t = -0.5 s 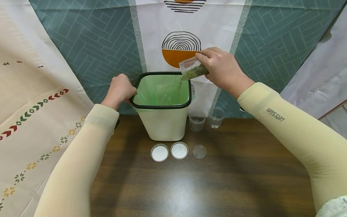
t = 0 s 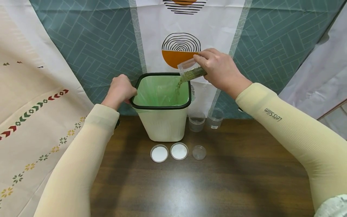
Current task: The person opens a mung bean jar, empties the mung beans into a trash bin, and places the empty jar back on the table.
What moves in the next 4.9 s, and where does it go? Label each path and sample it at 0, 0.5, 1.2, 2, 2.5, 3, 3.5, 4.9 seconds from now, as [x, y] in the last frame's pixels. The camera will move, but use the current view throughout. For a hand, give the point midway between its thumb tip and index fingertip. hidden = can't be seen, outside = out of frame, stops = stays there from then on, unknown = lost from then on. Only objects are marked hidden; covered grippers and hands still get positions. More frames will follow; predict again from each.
clear plastic mung bean jar: [196, 68] [195, 67] [195, 67] [192, 68] [188, 66] [191, 69] [212, 68] [234, 121]
right hand: [198, 65] [197, 64] [197, 62] [191, 60] [188, 59] [193, 66] [213, 73] [232, 125]

